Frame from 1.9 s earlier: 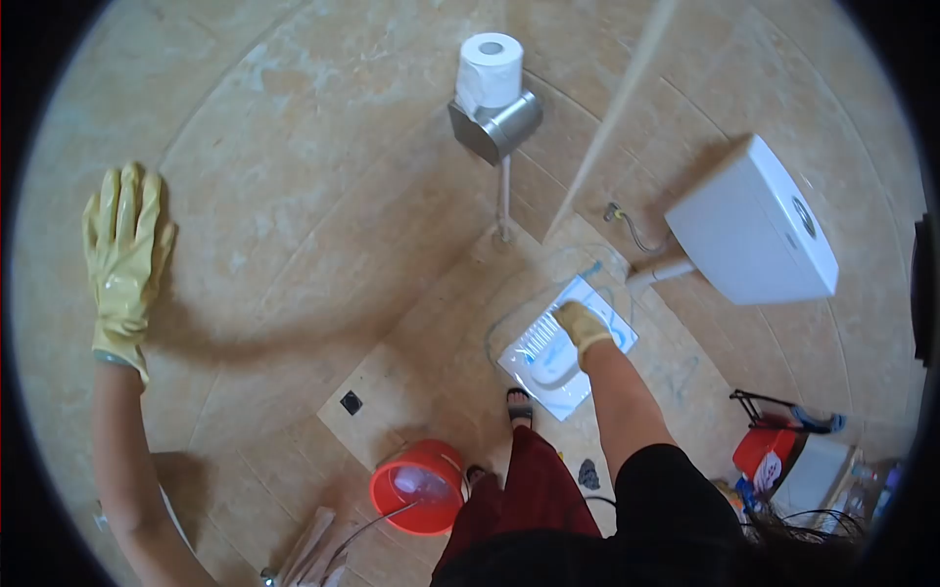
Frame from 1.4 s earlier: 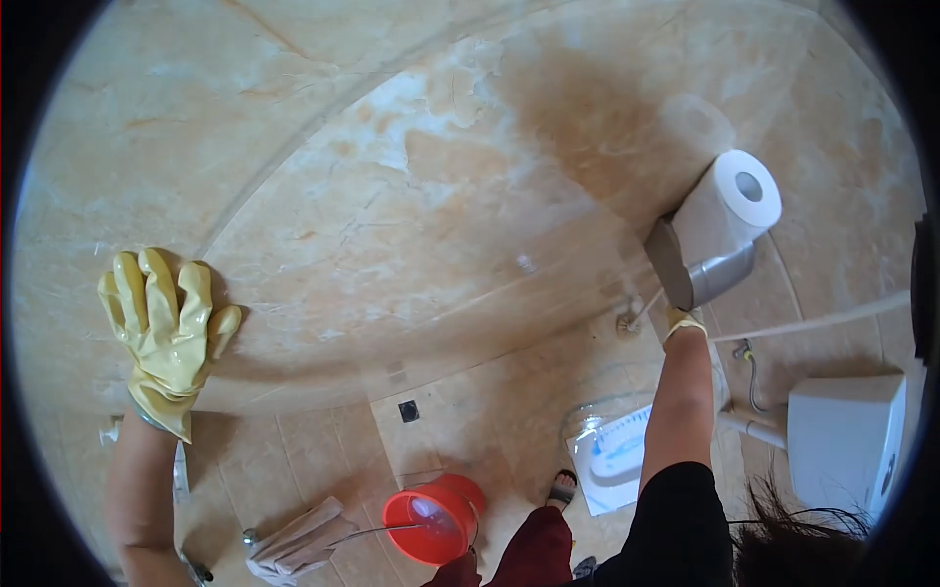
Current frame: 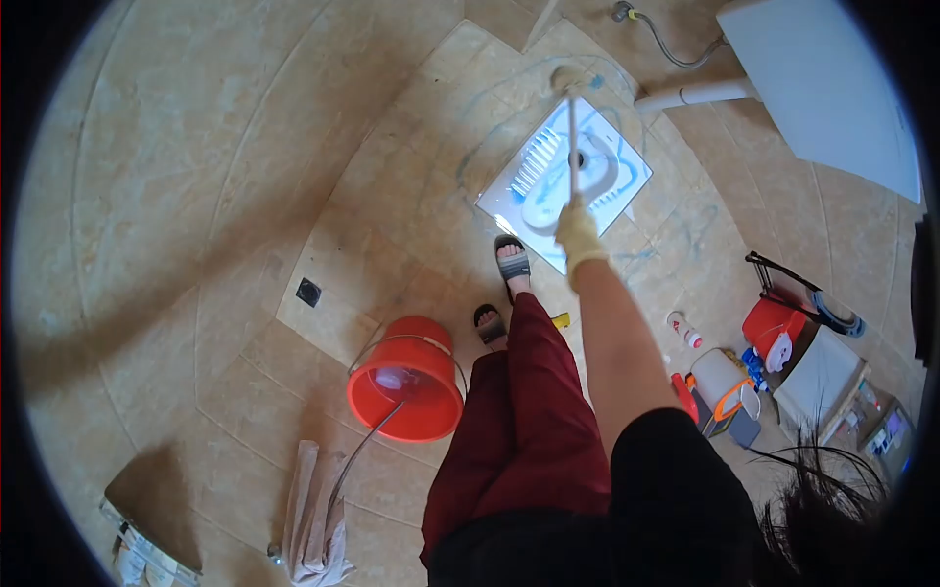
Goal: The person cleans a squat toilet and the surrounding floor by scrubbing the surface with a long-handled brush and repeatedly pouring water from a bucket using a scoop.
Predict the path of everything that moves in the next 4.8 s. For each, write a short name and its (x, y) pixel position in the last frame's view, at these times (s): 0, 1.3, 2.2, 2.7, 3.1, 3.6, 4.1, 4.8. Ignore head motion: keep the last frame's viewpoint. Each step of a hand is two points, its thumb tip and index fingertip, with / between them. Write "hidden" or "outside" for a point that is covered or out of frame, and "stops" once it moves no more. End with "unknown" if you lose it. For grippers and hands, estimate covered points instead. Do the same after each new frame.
long-handled toilet brush: hidden hidden (507, 283) (491, 125) (473, 201) (442, 186) (577, 130) (532, 134)

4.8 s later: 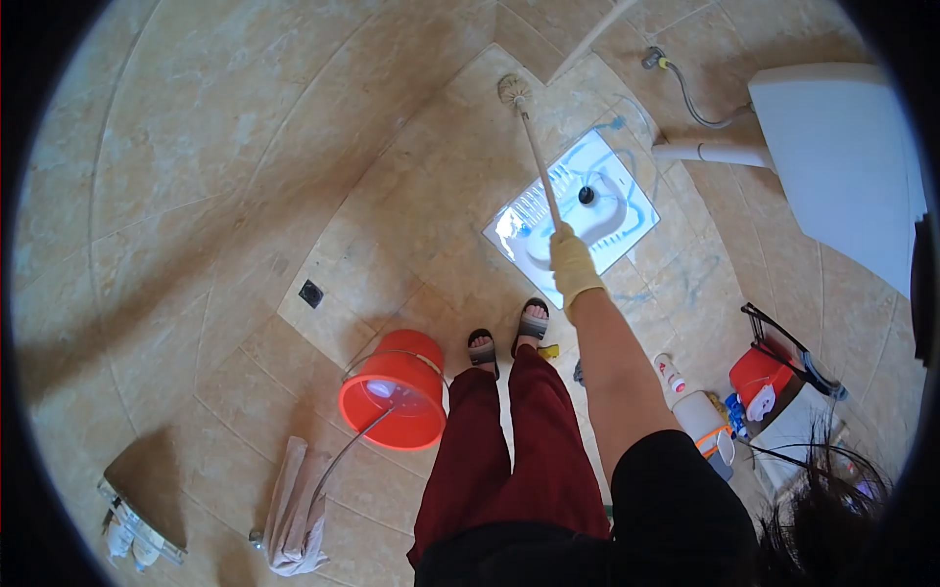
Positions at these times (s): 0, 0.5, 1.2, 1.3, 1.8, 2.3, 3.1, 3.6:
long-handled toilet brush: (545, 179) (568, 270) (647, 185) (626, 178) (627, 187) (567, 246) (504, 322) (565, 270)
right hand: (552, 240)/(551, 242) (589, 311)/(588, 319) (623, 230)/(618, 234) (597, 228)/(598, 229) (607, 228)/(601, 235) (568, 312)/(569, 308) (507, 387)/(516, 374) (543, 336)/(545, 331)

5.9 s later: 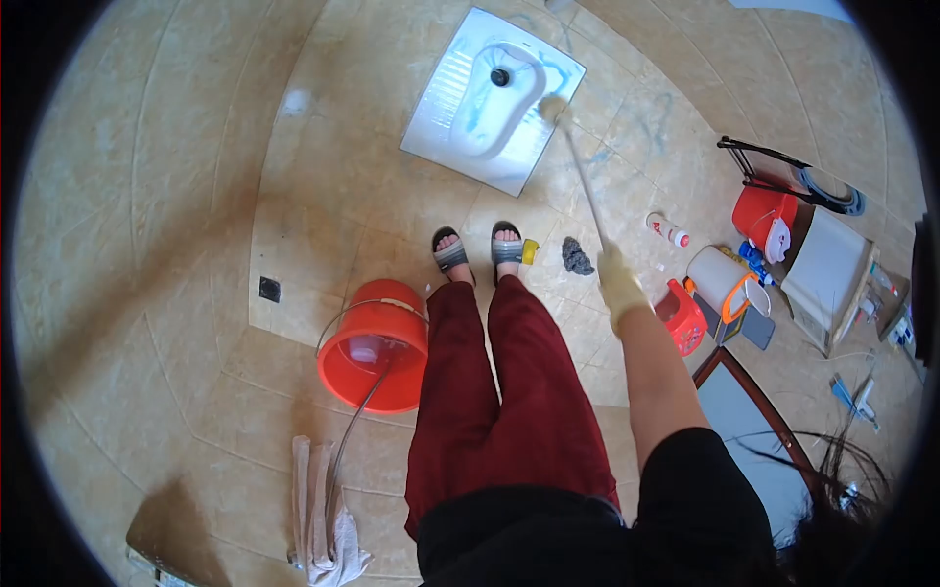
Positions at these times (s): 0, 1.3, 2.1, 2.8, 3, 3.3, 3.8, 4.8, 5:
long-handled toilet brush: (589, 198) (589, 240) (577, 238) (582, 240) (584, 243) (558, 246) (507, 178) (509, 203) (501, 186)
purple plastic water scoop: (364, 349) (364, 349) (363, 344) (371, 353) (375, 373) (367, 373) (397, 222) (419, 205) (413, 185)
right hand: (603, 258)/(608, 250) (616, 306)/(617, 294) (606, 309)/(610, 299) (611, 307)/(613, 295) (611, 309)/(613, 297) (595, 310)/(599, 297) (507, 220)/(511, 213) (514, 242)/(511, 230) (505, 213)/(505, 204)

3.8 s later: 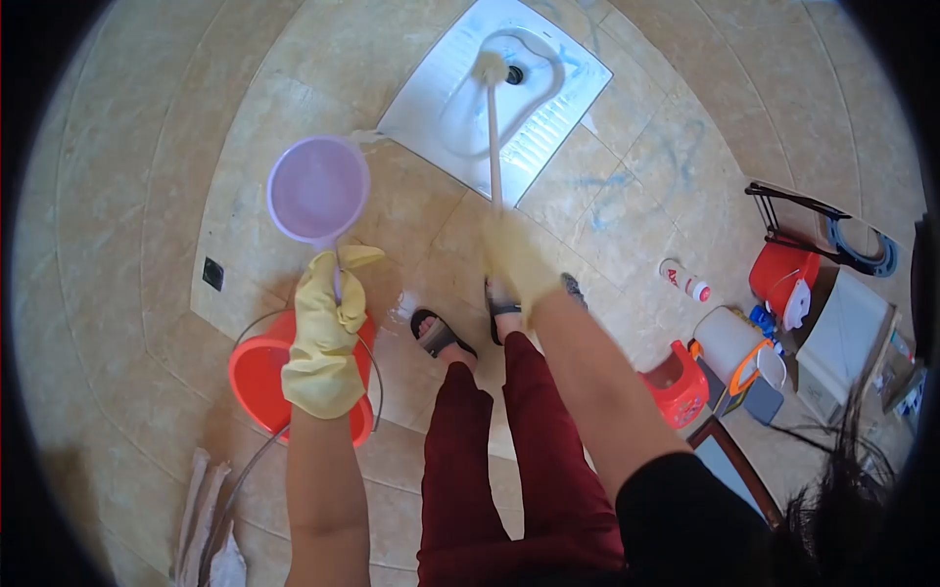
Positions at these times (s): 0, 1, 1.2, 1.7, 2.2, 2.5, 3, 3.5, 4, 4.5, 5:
long-handled toilet brush: (495, 169) (493, 207) (489, 188) (465, 163) (474, 141) (448, 217) (461, 210) (458, 201) (582, 126) (587, 110) (589, 116)
purple plastic water scoop: (319, 192) (363, 182) (359, 150) (345, 105) (354, 116) (362, 115) (354, 101) (319, 105) (333, 117) (364, 108) (358, 108)
left hand: (325, 251)/(365, 256) (381, 225)/(416, 223) (378, 196)/(415, 192) (364, 148)/(401, 144) (362, 158)/(391, 160) (391, 158)/(399, 157) (376, 138)/(390, 132) (340, 138)/(366, 124) (355, 156)/(382, 143) (388, 151)/(409, 139) (376, 151)/(403, 142)
right hand: (486, 226)/(493, 220) (493, 260)/(491, 244) (488, 223)/(490, 212) (471, 197)/(477, 187) (474, 181)/(477, 175) (455, 263)/(464, 247) (468, 256)/(477, 243) (464, 254)/(470, 239) (593, 169)/(598, 159) (602, 155)/(606, 161) (621, 166)/(621, 141)

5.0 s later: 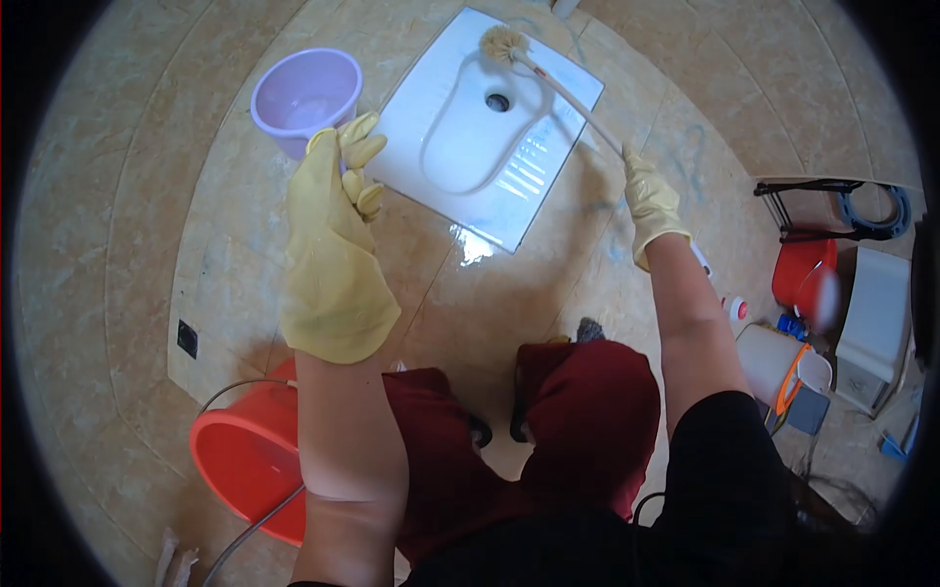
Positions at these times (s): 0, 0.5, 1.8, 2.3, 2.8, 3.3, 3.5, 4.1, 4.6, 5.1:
long-handled toilet brush: (590, 120) (597, 123) (594, 135) (580, 129) (555, 140) (534, 160) (531, 192) (544, 231) (544, 172) (555, 215)
purple plastic water scoop: (308, 98) (309, 106) (294, 119) (297, 121) (293, 120) (305, 119) (302, 118) (286, 132) (300, 124) (308, 114)
left hand: (325, 139)/(363, 130) (327, 147)/(363, 138) (311, 156)/(352, 146) (318, 153)/(359, 146) (319, 154)/(366, 149) (324, 156)/(367, 150) (316, 155)/(362, 146) (298, 176)/(346, 161) (316, 169)/(359, 154) (322, 152)/(364, 142)
right hand: (636, 172)/(631, 145) (648, 172)/(642, 146) (627, 172)/(625, 154) (617, 168)/(622, 161) (581, 196)/(582, 192) (542, 174)/(535, 183) (534, 217)/(537, 230) (561, 253)/(559, 258) (559, 205)/(564, 207) (589, 244)/(593, 235)

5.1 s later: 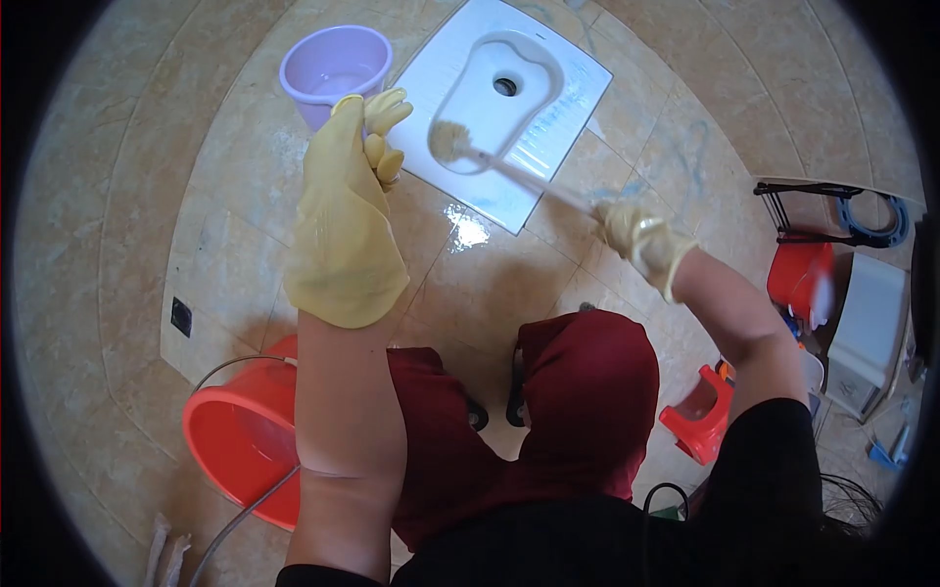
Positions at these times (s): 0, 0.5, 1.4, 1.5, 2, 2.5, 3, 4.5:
long-handled toilet brush: (564, 197) (549, 181) (550, 158) (545, 144) (549, 145) (544, 154) (526, 174) (533, 120)
purple plastic water scoop: (336, 72) (348, 66) (349, 68) (347, 67) (365, 63) (363, 65) (318, 77) (298, 81)
left hand: (349, 110)/(390, 106) (368, 103)/(405, 104) (369, 102)/(406, 104) (356, 101)/(395, 98) (377, 103)/(413, 101) (373, 102)/(414, 102) (338, 112)/(375, 103) (326, 111)/(365, 99)
right hand: (596, 227)/(600, 219) (559, 219)/(563, 225) (560, 201)/(560, 200) (550, 184)/(551, 182) (551, 177)/(556, 184) (540, 176)/(550, 194) (565, 210)/(569, 213) (551, 159)/(561, 176)

